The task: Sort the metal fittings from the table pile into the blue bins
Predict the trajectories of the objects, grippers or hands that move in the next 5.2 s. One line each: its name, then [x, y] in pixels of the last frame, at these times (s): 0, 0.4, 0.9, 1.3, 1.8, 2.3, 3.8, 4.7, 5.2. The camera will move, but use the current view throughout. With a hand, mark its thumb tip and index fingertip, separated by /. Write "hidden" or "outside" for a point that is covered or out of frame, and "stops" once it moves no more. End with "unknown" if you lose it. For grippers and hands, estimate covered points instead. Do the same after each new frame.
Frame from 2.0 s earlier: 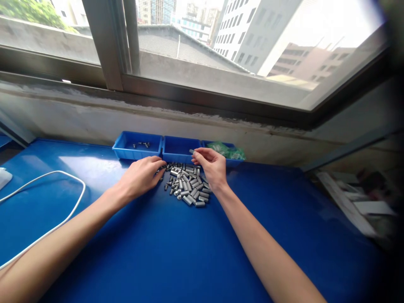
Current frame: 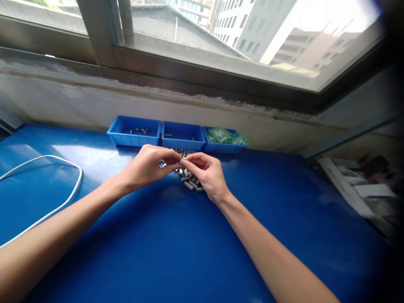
small metal screw: [181, 160] [145, 127] hidden hidden hidden hidden hidden hidden hidden
small metal screw: hidden hidden hidden [159, 161] [163, 156] [160, 142] hidden hidden hidden
small metal screw: hidden hidden hidden hidden hidden hidden [158, 159] [167, 155] [139, 125]
left hand: [182, 163]/[180, 163] [149, 130]/[147, 129] [160, 173]/[158, 168] [154, 168]/[162, 168] [163, 160]/[171, 152] [160, 143]/[164, 139] [153, 162]/[156, 165] [166, 157]/[167, 157] [140, 125]/[142, 125]
right hand: [180, 161]/[183, 160] [194, 158]/[193, 159] [183, 169]/[181, 165] [183, 169]/[180, 166] stops

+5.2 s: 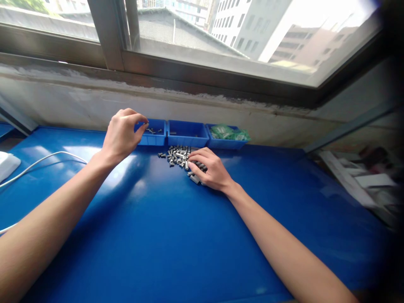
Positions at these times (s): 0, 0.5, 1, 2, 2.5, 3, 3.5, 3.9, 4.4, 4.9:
small metal screw: hidden hidden [166, 156] [157, 129] [143, 121] hidden hidden hidden hidden hidden
small metal screw: hidden hidden hidden [162, 153] [162, 153] [162, 153] [164, 153] [166, 144] [143, 128] hidden
left hand: [149, 124]/[150, 125] [169, 162]/[169, 155] [162, 156]/[166, 158] [158, 132]/[160, 128] [145, 124]/[146, 122] [164, 158]/[167, 154] [164, 151]/[168, 153] [167, 143]/[164, 145] [145, 126]/[146, 127] [166, 155]/[168, 153]

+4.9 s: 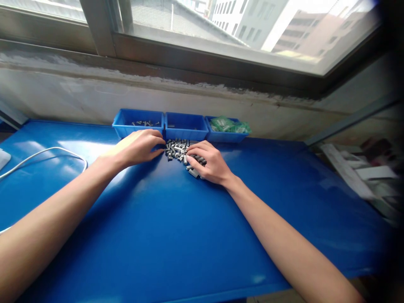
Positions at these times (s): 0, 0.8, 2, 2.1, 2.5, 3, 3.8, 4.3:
small metal screw: hidden hidden [167, 145] [168, 144] [170, 138] [163, 124] [147, 122] hidden
left hand: [164, 149]/[167, 146] [166, 152]/[170, 150] [167, 147]/[170, 146] [166, 146]/[171, 144] [170, 140]/[172, 139] [168, 123]/[159, 127] [149, 117]/[145, 115] [166, 129]/[160, 127]

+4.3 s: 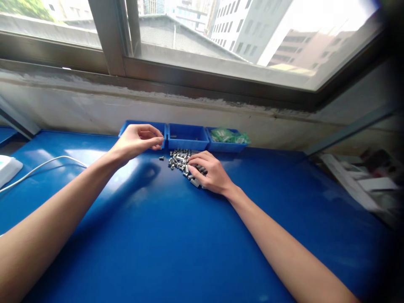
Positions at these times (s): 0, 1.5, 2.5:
small dark screw: [162, 158] [163, 160] [157, 130]
left hand: [169, 141]/[163, 139] [164, 161]/[166, 161] [161, 131]/[159, 132]

